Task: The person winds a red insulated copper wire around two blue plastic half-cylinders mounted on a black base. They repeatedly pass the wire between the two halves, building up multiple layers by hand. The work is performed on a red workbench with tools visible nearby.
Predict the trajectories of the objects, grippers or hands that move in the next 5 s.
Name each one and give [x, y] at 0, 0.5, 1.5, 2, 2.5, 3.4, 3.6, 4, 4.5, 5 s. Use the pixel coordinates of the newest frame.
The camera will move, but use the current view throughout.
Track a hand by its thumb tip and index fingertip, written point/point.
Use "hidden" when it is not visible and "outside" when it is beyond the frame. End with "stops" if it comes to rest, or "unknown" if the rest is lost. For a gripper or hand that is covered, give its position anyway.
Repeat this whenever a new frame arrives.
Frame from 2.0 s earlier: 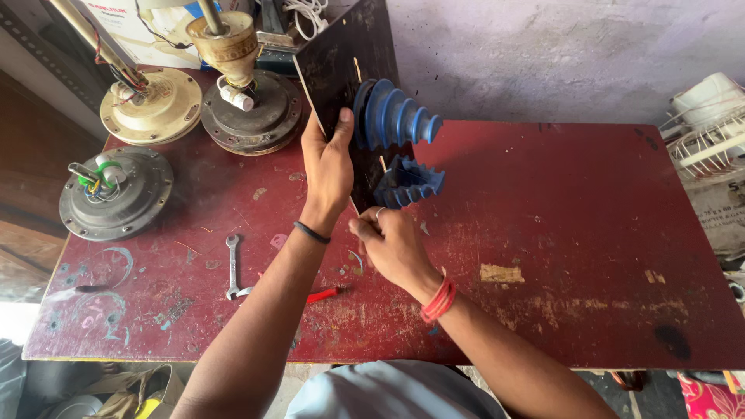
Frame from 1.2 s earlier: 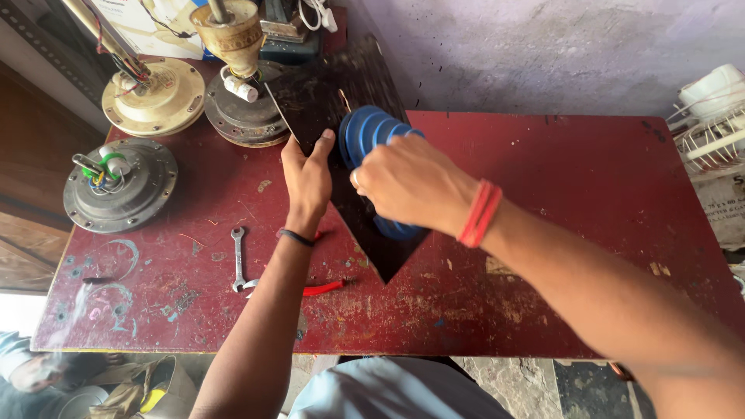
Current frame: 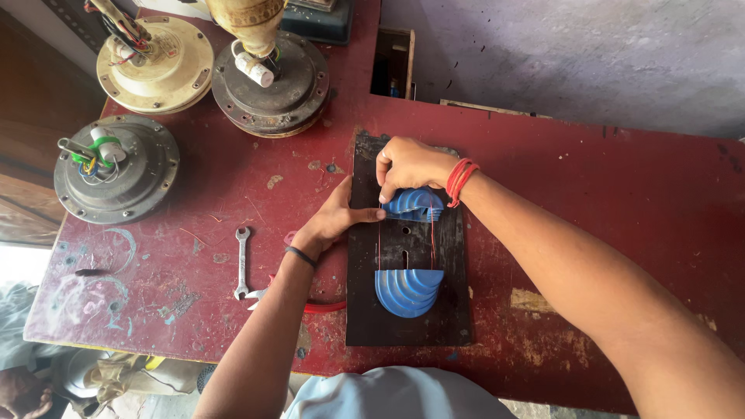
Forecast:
thin red copper wire: [381, 223] [428, 232] [431, 233] [445, 213] [440, 227] [430, 269] [427, 283] [420, 311] [403, 267] [403, 234]
left hand: [382, 216]/[375, 179] [384, 218]/[367, 175] [381, 225]/[371, 182] [368, 204]/[366, 182] [368, 200]/[366, 180] [365, 197]/[361, 177] [365, 197]/[360, 176] [358, 199]/[358, 168] [348, 196]/[360, 174] [377, 213]/[371, 186]
right hand: [387, 201]/[388, 188] [445, 200]/[446, 179] [393, 150]/[399, 145] [444, 183]/[441, 191] [444, 238]/[447, 243] [398, 343]/[405, 338] [342, 385]/[354, 355] [358, 248]/[358, 247] [357, 231]/[365, 214] [371, 207]/[376, 188]

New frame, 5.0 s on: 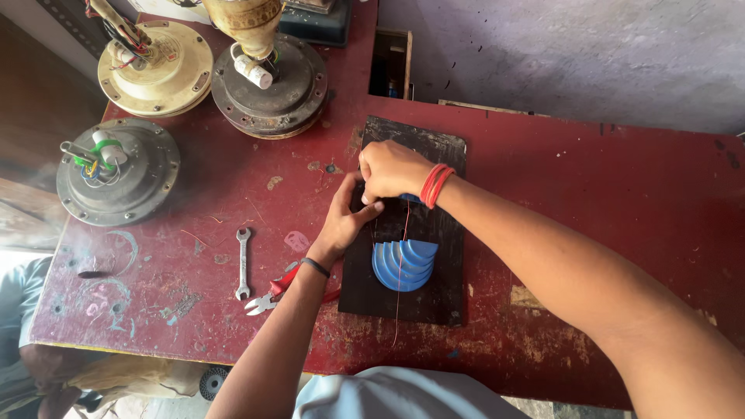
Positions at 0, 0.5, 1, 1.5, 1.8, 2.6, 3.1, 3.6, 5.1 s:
thin red copper wire: [406, 227] [385, 199] [440, 136] [436, 202] [437, 207] [460, 179] [436, 225] [437, 225] hidden
red-handled cutting pliers: [285, 289] [285, 289] [285, 289] [285, 289] [285, 289] [285, 289] [285, 289] [301, 288] [265, 259]
left hand: [381, 206]/[375, 180] [375, 195]/[379, 197] [381, 194]/[381, 194] [386, 202]/[381, 191] [390, 202]/[384, 192] [375, 195]/[377, 185] [372, 192]/[372, 181] [320, 279]/[329, 245] [369, 181]/[368, 184]
right hand: [374, 200]/[379, 182] [387, 219]/[378, 230] [451, 136]/[449, 135] [420, 107]/[423, 104] [408, 92]/[411, 90] [464, 158]/[453, 159] [440, 231]/[441, 236] [438, 231]/[441, 240] [402, 330]/[403, 312]

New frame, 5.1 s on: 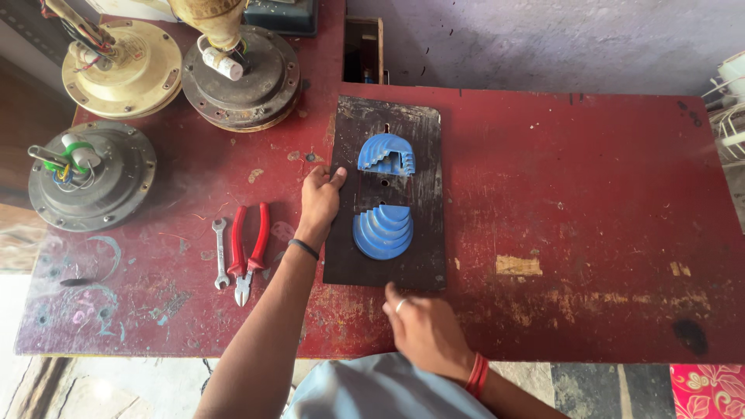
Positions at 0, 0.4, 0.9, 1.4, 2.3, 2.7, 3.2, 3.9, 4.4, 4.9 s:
thin red copper wire: hidden hidden [350, 268] [377, 273] [372, 164] [372, 167] [405, 193] [417, 186] [412, 202] [408, 194]
left hand: [342, 168]/[342, 171] [337, 247]/[355, 235] [339, 271]/[350, 265] [352, 273]/[350, 269] [342, 237]/[340, 242] [338, 222]/[336, 216] [354, 162]/[341, 151] [352, 159]/[348, 154] [350, 157]/[349, 157] [346, 159]/[338, 164]
right hand: [386, 309]/[386, 292] [352, 309]/[353, 296] [358, 283]/[355, 288] [442, 290]/[382, 285] [358, 123]/[363, 119] [362, 131]/[367, 126] [376, 128]/[381, 126] [419, 154]/[417, 161] [422, 219]/[419, 214] [407, 269]/[410, 254]

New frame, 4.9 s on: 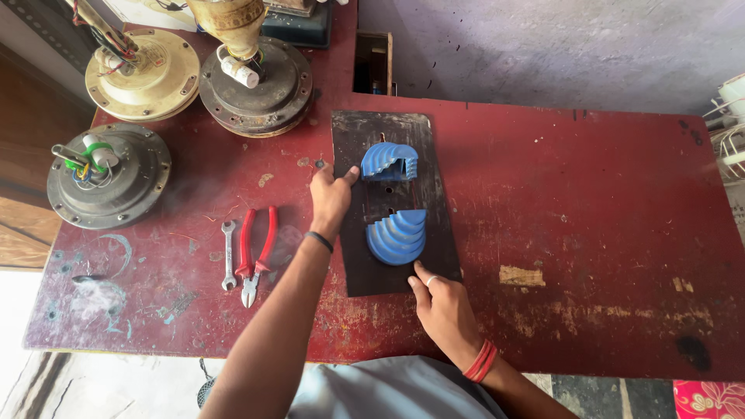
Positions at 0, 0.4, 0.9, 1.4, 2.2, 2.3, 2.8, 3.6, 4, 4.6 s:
thin red copper wire: [417, 204] [399, 204] [399, 224] [410, 226] [431, 279] [433, 299] [546, 198] [436, 172] [445, 179] [387, 209]
left hand: [356, 168]/[348, 172] [350, 198]/[343, 205] [392, 265]/[399, 261] [433, 279]/[448, 240] [437, 265]/[441, 257] [434, 261]/[439, 253] [435, 254]/[436, 247] [408, 244]/[401, 247] [403, 244]/[399, 247] [373, 240]/[366, 242]
right hand: [413, 277]/[416, 262] [429, 264]/[445, 252] [461, 233]/[474, 217] [465, 266]/[467, 253] [426, 319]/[413, 329] [432, 336]/[417, 346] [587, 214]/[551, 211] [354, 124]/[356, 116] [366, 122]/[369, 119] [300, 151]/[297, 145]

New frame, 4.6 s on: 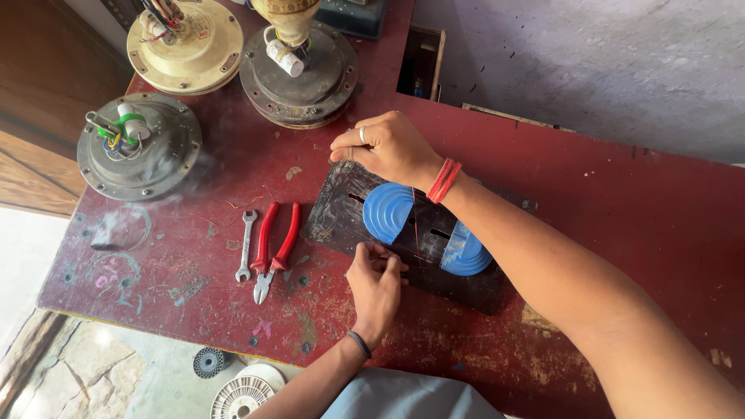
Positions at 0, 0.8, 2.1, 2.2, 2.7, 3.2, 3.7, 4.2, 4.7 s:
black winding board with two blue stepped formers: [416, 223] [416, 223] [425, 223] stops
thin red copper wire: [416, 227] [369, 177] [448, 150] [443, 135] [469, 165] [469, 159] [511, 216] [466, 233] [466, 241]
left hand: [395, 255]/[387, 255] [380, 244]/[372, 248] [387, 169]/[388, 163] [389, 170]/[388, 165] [398, 171]/[388, 169] [397, 174]/[390, 172] [397, 176]/[387, 172] [377, 178]/[382, 169] [369, 188]/[318, 156]
right hand: [334, 156]/[333, 149] [368, 148]/[370, 144] [494, 144]/[471, 152] [479, 134]/[458, 140] [492, 153]/[479, 160] [501, 154]/[481, 165] [520, 214]/[514, 215] [520, 221]/[521, 221] [520, 213]/[522, 215]

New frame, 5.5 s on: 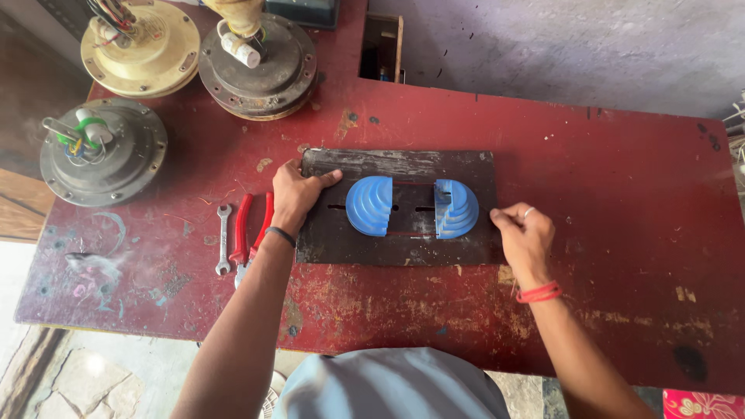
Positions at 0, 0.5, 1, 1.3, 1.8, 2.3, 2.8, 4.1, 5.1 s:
thin red copper wire: [442, 221] [417, 232] [414, 237] [411, 243] [423, 285] [480, 244] [464, 165] [380, 148] [360, 172]
left hand: [340, 174]/[320, 171] [333, 172]/[309, 172] [352, 246]/[355, 237] [395, 274]/[415, 258] [408, 270]/[405, 262] [405, 264]/[403, 260] [403, 266]/[404, 260] [372, 244]/[368, 247] [341, 221]/[337, 223]
right hand: [495, 211]/[497, 215] [427, 269]/[437, 251] [399, 277]/[419, 247] [391, 298]/[404, 273] [436, 327]/[429, 324] [587, 295]/[515, 260] [484, 152]/[486, 143] [389, 124]/[392, 124] [374, 128]/[378, 127]

